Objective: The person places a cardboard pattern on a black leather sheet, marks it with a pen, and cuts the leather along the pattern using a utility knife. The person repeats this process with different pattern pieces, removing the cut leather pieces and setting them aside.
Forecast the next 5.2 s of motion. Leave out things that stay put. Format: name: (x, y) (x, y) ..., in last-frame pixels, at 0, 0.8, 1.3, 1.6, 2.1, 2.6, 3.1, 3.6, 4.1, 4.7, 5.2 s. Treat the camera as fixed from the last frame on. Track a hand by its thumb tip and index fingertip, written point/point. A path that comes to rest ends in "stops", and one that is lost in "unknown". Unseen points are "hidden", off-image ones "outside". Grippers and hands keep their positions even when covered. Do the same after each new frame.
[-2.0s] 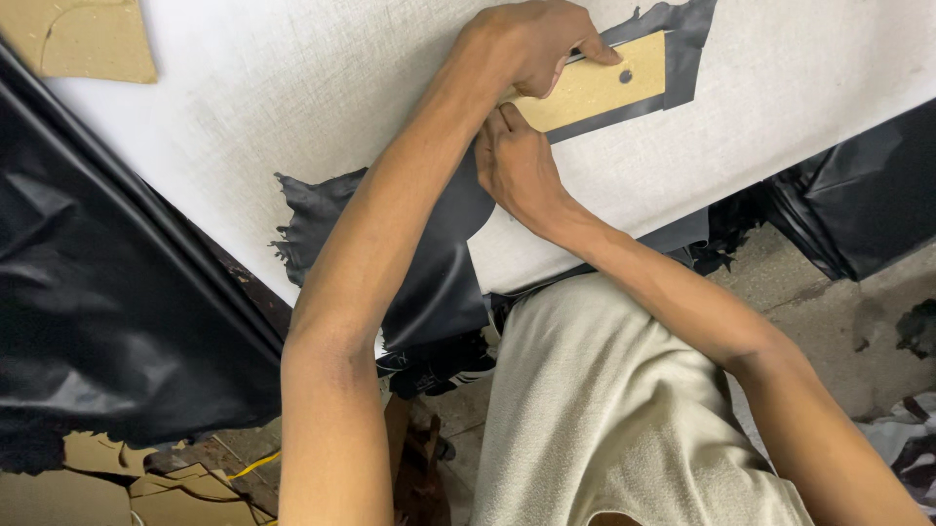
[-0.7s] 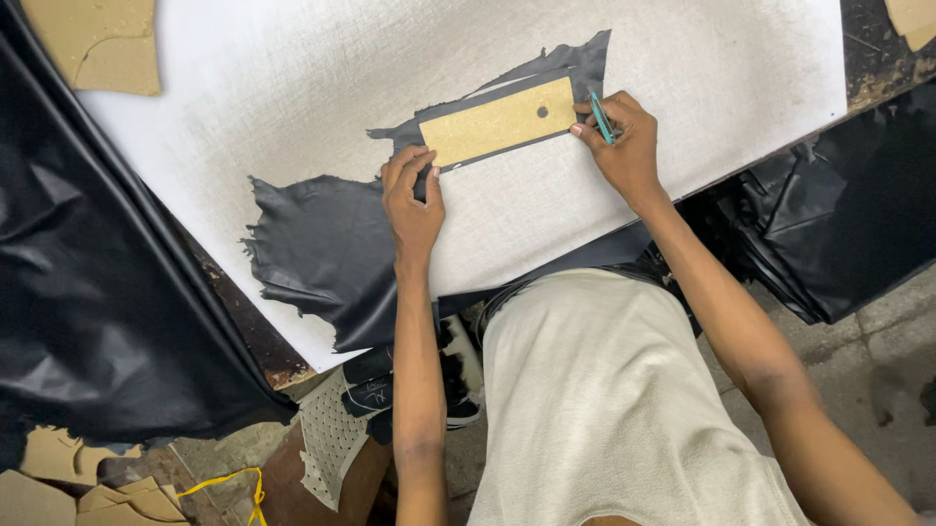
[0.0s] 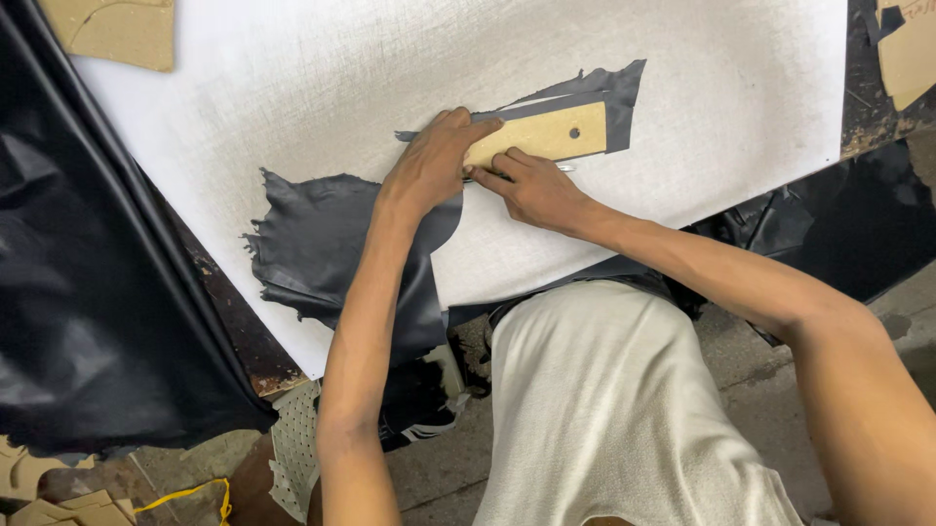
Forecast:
small rectangular cardboard pattern: (535, 134) (694, 46) outside hidden hidden hidden hidden hidden hidden hidden hidden
teal utility knife: (563, 167) (674, 135) (777, 140) (769, 148) (741, 67) (507, 170) (459, 295) (541, 254) outside (695, 102) (703, 195)
ragged black leather hide: (329, 248) (329, 248) (329, 248) (329, 248) (329, 248) (329, 248) (363, 241) (193, 311) (446, 151) (454, 147) (468, 203)
thin black leather offcut: (622, 94) (622, 94) (622, 94) (622, 94) (603, 145) (435, 405) hidden hidden hidden hidden hidden
left hand: (472, 172)/(496, 126) (537, 166)/(522, 111) (789, 66)/(798, 28) outside (567, 198)/(573, 187) (432, 396)/(416, 385) (359, 307)/(346, 300) unknown
right hand: (507, 192)/(470, 172) (689, 153)/(672, 136) (762, 139)/(758, 126) (751, 150)/(752, 132) (726, 86)/(720, 76) (503, 177)/(508, 165) (480, 334)/(465, 285) (559, 273)/(518, 258) outside (654, 121)/(683, 129) (671, 211)/(686, 210)

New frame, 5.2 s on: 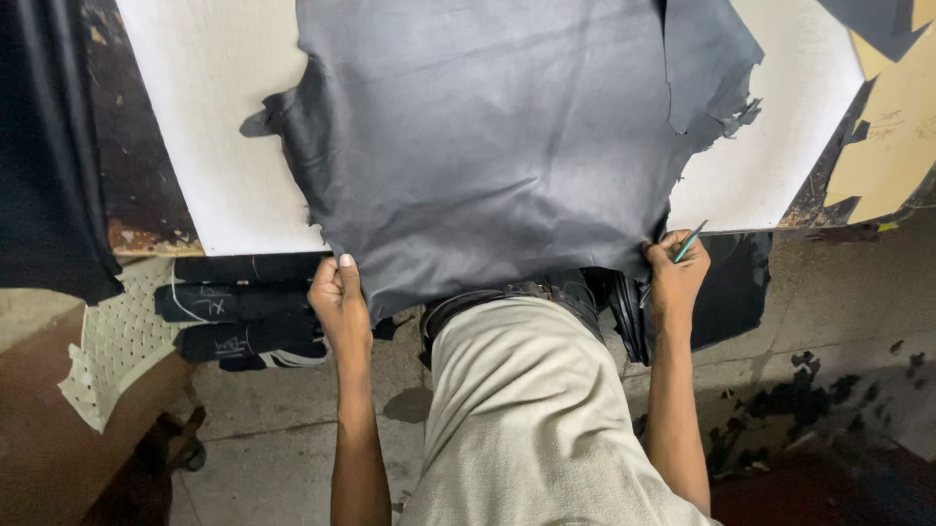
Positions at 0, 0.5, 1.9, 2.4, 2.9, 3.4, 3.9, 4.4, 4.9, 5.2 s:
teal utility knife: (687, 243) (748, 170) (866, 145) stops
ragged black leather hide: (490, 146) (504, 124) (519, 108) (442, 127) (446, 120) (512, 79) (499, 89) stops
left hand: (348, 257)/(358, 284) (346, 239)/(330, 222) outside unknown
right hand: (648, 244)/(662, 248) (685, 178)/(749, 146) (557, 164)/(582, 113) (269, 22)/outside outside (723, 27)/outside outside outside outside outside

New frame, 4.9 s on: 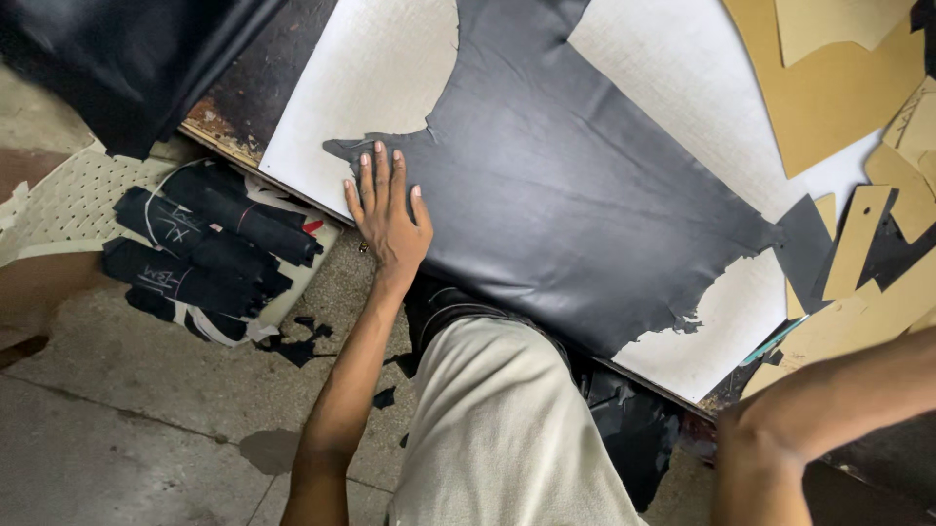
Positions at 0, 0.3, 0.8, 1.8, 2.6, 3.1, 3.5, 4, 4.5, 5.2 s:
ragged black leather hide: (563, 190) (563, 190) (563, 190) (528, 261) (519, 255) (503, 246) (534, 256) (532, 263) stops
large cardboard pattern: (837, 134) (787, 177) (614, 164) (588, 164) (576, 164) (605, 151) (625, 147) (625, 151) (612, 157) (583, 153)
left hand: (414, 191)/(395, 155) (412, 195)/(402, 164) (473, 220)/(464, 148) (467, 221)/(462, 137) (440, 138)/(428, 101) (409, 76)/(406, 80) (458, 118)/(453, 98) (467, 157)/(469, 132) stops
right hand: outside/(931, 296) (831, 351)/(824, 326) (652, 283)/(645, 279) (638, 299)/(643, 296) (621, 285)/(659, 270) (597, 275)/(657, 256) (605, 280)/(666, 260) (600, 280)/(664, 260) (600, 282)/(662, 261) (610, 297)/(651, 276)

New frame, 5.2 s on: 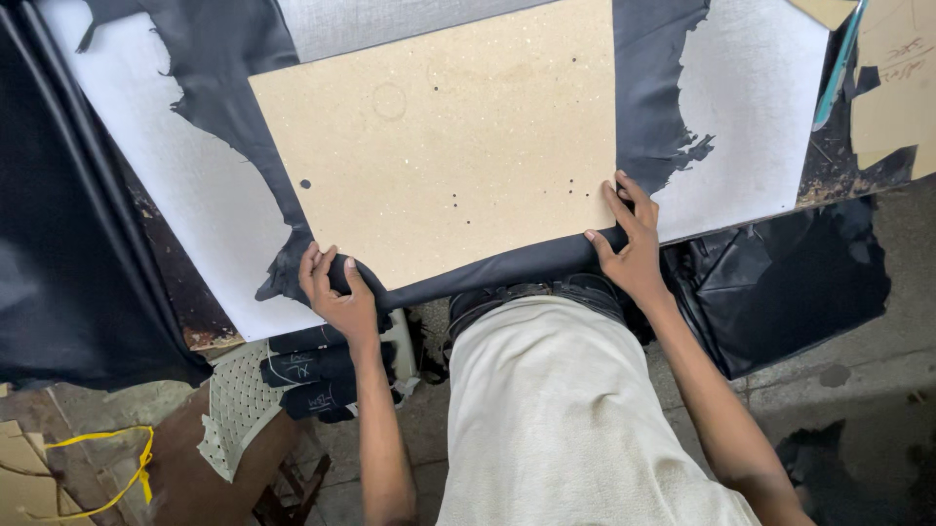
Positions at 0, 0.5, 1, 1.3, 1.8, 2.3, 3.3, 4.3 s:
ragged black leather hide: (490, 270) (490, 270) (490, 270) (490, 270) (490, 270) (515, 281) (507, 284) (829, 118)
large cardboard pattern: (446, 143) (451, 143) (454, 140) (461, 153) (475, 147) (477, 172) (477, 172) (489, 125)
left hand: (347, 260)/(335, 247) (341, 264)/(336, 255) (343, 264)/(337, 259) (381, 288)/(377, 291) (321, 340)/(302, 342) (430, 340)/(420, 324) (423, 388)/(415, 379) (448, 253)/(391, 161)
right hand: (587, 235)/(603, 186) (580, 234)/(598, 180) (576, 228)/(601, 171) (581, 231)/(601, 156) (594, 217)/(612, 149) (667, 248)/(673, 250) (599, 270)/(601, 265) (660, 209)/(671, 194)

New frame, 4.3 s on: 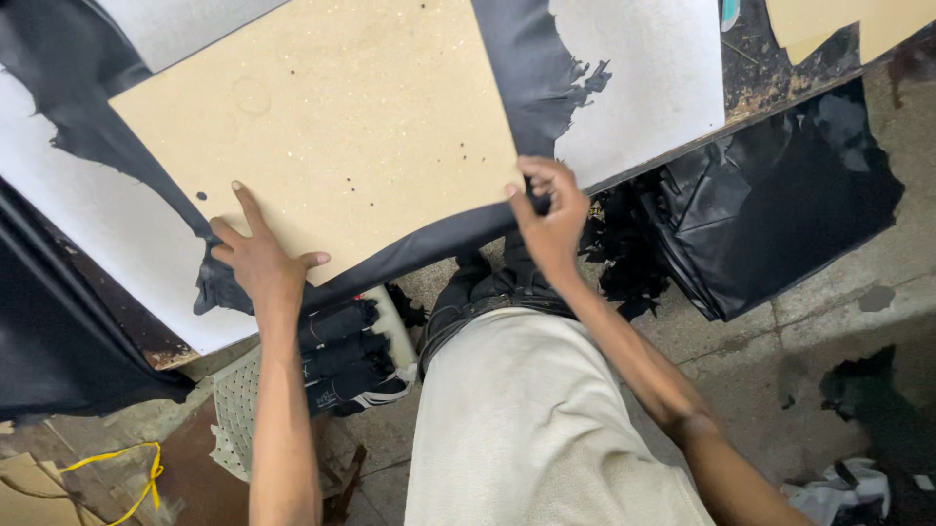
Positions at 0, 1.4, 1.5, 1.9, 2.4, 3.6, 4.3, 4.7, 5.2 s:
teal utility knife: (730, 13) (711, 41) outside (333, 201) (278, 173) (244, 103) outside outside (694, 188)
large cardboard pattern: (329, 131) (408, 113) stops
right hand: (504, 194)/(510, 177) (761, 26)/(736, 28) outside (305, 240)/(275, 249) (291, 254)/(283, 271) (195, 122)/(160, 117) outside outside (723, 186)/(728, 160)

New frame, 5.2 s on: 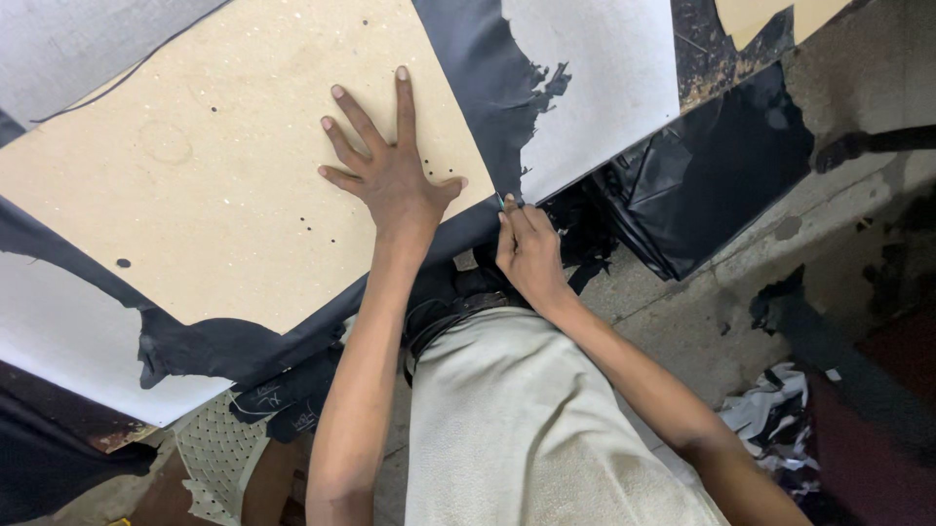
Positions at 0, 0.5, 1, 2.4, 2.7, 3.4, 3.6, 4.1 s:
teal utility knife: (506, 206) (652, 165) (390, 261) (184, 362) (200, 363) (352, 255) (443, 205) (379, 224)
left hand: (464, 189)/(402, 78) (380, 210)/(330, 153) (147, 333)/(34, 276) unknown
right hand: (506, 217)/(507, 196) (594, 196)/(562, 177) (394, 265)/(372, 254) (199, 367)/(176, 358) (211, 369)/(194, 361) (345, 285)/(280, 279) (419, 235)/(360, 223) (396, 228)/(369, 214)

